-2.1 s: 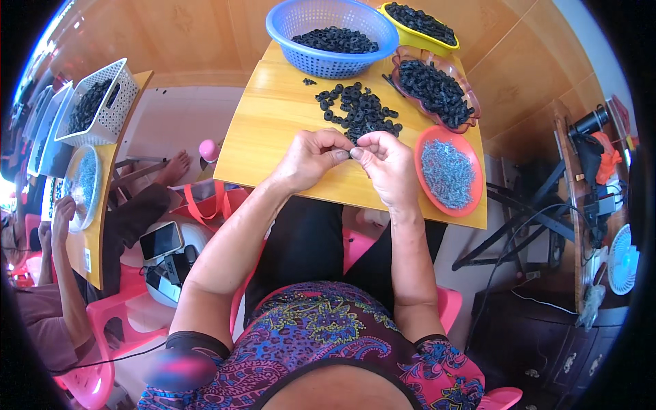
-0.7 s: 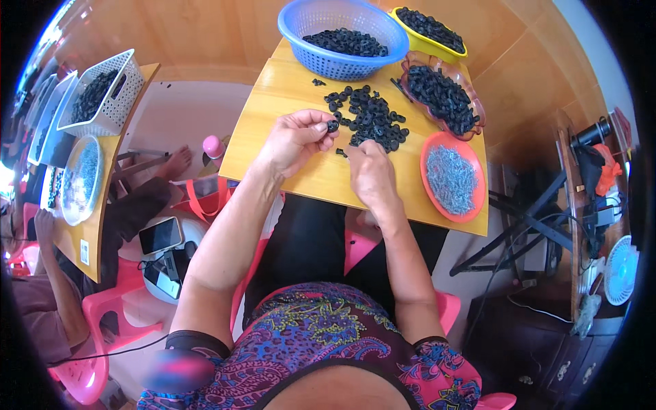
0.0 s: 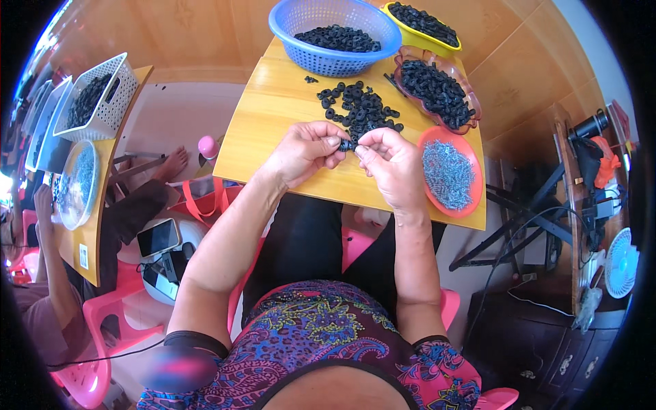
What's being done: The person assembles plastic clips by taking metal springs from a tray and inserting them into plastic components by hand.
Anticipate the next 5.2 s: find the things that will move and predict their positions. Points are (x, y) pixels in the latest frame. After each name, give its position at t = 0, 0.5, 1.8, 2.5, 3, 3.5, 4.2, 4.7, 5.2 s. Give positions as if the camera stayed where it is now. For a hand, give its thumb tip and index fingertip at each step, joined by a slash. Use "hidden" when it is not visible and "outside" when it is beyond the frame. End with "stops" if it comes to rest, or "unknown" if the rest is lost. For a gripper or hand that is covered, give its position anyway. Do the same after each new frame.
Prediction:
black plastic clip ring: (343, 145) (348, 147) (456, 90) hidden hidden hidden hidden hidden hidden
black plastic clip ring: hidden hidden hidden hidden (333, 117) (315, 124) (331, 133) (324, 128) (322, 127)
tangled bunch of metal springs: hidden hidden hidden hidden hidden hidden (447, 159) (390, 157) (379, 161)
left hand: (339, 139)/(348, 139) (346, 145)/(352, 145) (327, 129)/(323, 119) (330, 150)/(333, 134) (326, 124)/(331, 114) (314, 131)/(319, 119) (334, 137)/(334, 129) (325, 130)/(326, 124) (323, 130)/(326, 125)
right hand: (361, 150)/(362, 147) (355, 152)/(359, 150) (455, 92)/(450, 95) (432, 162)/(428, 154) (446, 161)/(442, 153) (435, 169)/(435, 161) (448, 159)/(449, 157) (408, 155)/(410, 146) (387, 168)/(389, 155)

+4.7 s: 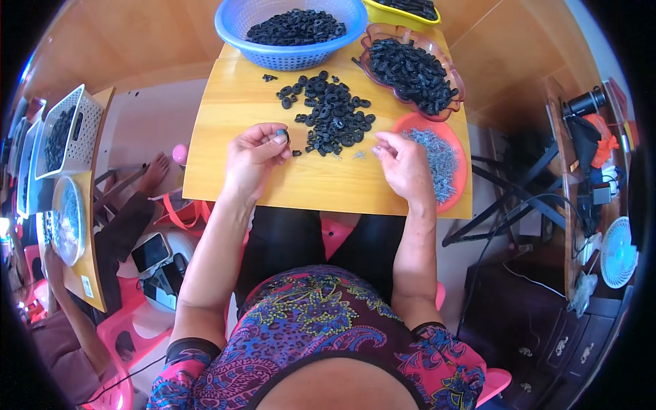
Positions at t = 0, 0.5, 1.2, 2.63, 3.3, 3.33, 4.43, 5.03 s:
tangled bunch of metal springs: (360, 155) (349, 158) (339, 163) (338, 173) (332, 169) (332, 169) (343, 172) (339, 168)
left hand: (283, 138)/(285, 130) (282, 137)/(285, 130) (325, 167)/(333, 152) (333, 177)/(338, 172) (331, 167)/(328, 172) (330, 166)/(328, 172) (336, 178)/(338, 168) (332, 167)/(332, 173)
right hand: (380, 150)/(382, 140) (358, 165)/(359, 151) (347, 166)/(344, 161) (347, 172)/(344, 163) (337, 171)/(338, 160) (336, 171)/(337, 160) (351, 167)/(348, 165) (349, 168)/(349, 167)

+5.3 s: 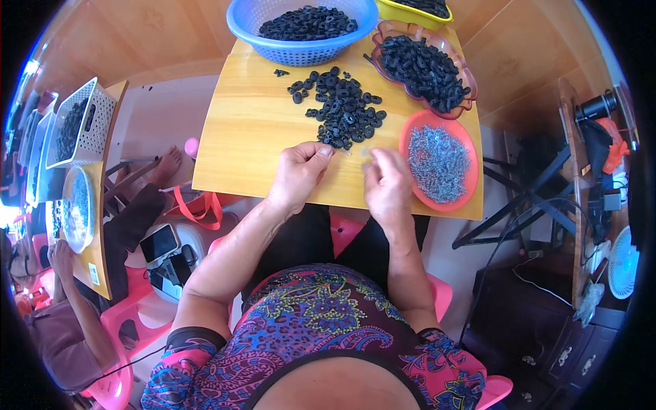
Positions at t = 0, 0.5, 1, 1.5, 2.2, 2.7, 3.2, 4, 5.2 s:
black plastic clip ring: hidden (311, 152) (315, 143) (318, 143) (284, 119) (278, 116) (301, 127) (305, 134) (326, 137)
small black plastic clip lever: hidden hidden hidden hidden hidden hidden (316, 133) (314, 136) (332, 139)
left hand: (330, 150)/(336, 157) (312, 146)/(323, 137) (317, 146)/(318, 125) (310, 143)/(314, 135) (275, 120)/(281, 116) (269, 116)/(274, 114) (296, 129)/(301, 122) (301, 134)/(303, 131) (315, 142)/(323, 131)
right hand: (375, 163)/(378, 154) (354, 162)/(353, 152) (359, 154)/(358, 148) (332, 157)/(335, 155) (334, 128)/(341, 127) (317, 116)/(307, 112) (323, 135)/(318, 126) (318, 137)/(318, 137) (341, 144)/(339, 134)

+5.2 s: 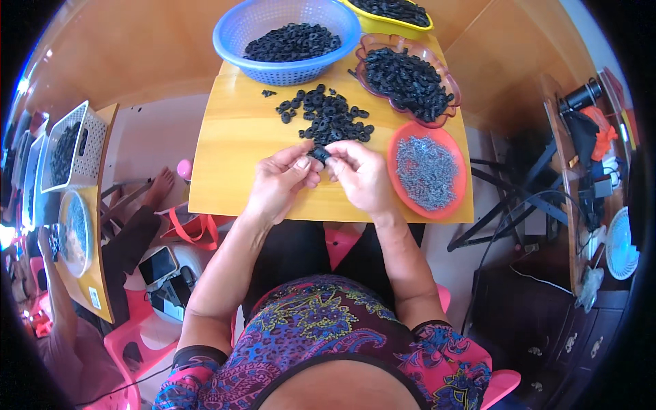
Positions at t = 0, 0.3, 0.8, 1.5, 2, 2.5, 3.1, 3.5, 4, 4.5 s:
black plastic clip ring: hidden hidden hidden hidden hidden hidden (292, 120) (293, 127) (304, 150) (314, 153)
left hand: (308, 161)/(315, 150) (299, 153)/(302, 143) (300, 157)/(306, 150) (293, 154)/(297, 147) (269, 142)/(268, 135) (276, 110)/(273, 96) (293, 126)/(298, 112) (295, 129)/(296, 115) (301, 152)/(302, 143) (309, 152)/(311, 149)
right hand: (333, 161)/(331, 151) (421, 91)/(424, 82) (416, 150)/(436, 134) (426, 149)/(432, 144) (437, 163)/(430, 152) (415, 172)/(411, 157) (419, 168)/(418, 162) (423, 171)/(422, 160) (424, 164)/(427, 159) (346, 172)/(349, 164)

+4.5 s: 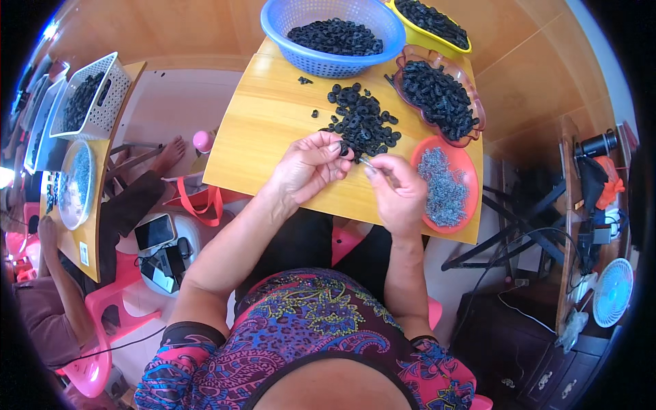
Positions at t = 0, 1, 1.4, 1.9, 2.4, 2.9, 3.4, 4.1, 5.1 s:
black plastic clip ring: (342, 148) (302, 121) (304, 126) (318, 138) (322, 140) (325, 142) (338, 142) hidden hidden
small black plastic clip lever: hidden hidden hidden (325, 146) (325, 145) (327, 147) (340, 147) hidden hidden
left hand: (337, 146)/(340, 143) (295, 119)/(300, 116) (298, 124)/(302, 122) (310, 134)/(313, 135) (318, 137)/(320, 134) (319, 138)/(321, 136) (327, 140)/(334, 134) (313, 114)/(313, 104) (329, 136)/(333, 138)
right hand: (370, 171)/(375, 164) (348, 125)/(349, 121) (339, 119)/(343, 118) (329, 151)/(327, 148) (327, 148)/(326, 152) (330, 150)/(331, 147) (347, 152)/(347, 147) (451, 166)/(453, 163) (444, 169)/(446, 167)

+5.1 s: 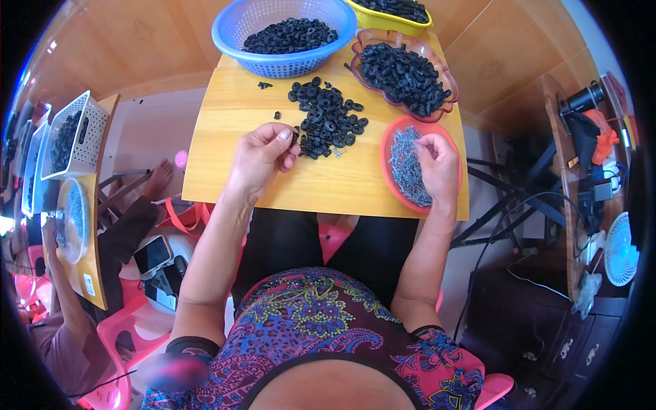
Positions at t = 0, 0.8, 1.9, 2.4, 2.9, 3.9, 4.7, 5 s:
black plastic clip ring: (294, 136) (299, 147) (257, 119) (286, 137) (290, 143) (309, 144) hidden hidden
small metal spring: (415, 141) (355, 145) hidden hidden hidden hidden hidden hidden
small black plastic clip lever: (277, 115) (277, 115) hidden (291, 139) (293, 144) (311, 146) hidden hidden
left hand: (290, 134)/(295, 136) (296, 148)/(300, 141) (252, 122)/(255, 117) (278, 137)/(282, 131) (288, 143)/(291, 138) (304, 148)/(307, 143) (275, 138)/(273, 128) (279, 138)/(279, 130)
right hand: (418, 148)/(420, 145) (365, 146)/(363, 138) (286, 119)/(284, 115) (299, 141)/(296, 138) (299, 147)/(299, 143) (322, 144)/(323, 141) (414, 146)/(415, 138) (410, 154)/(410, 145)

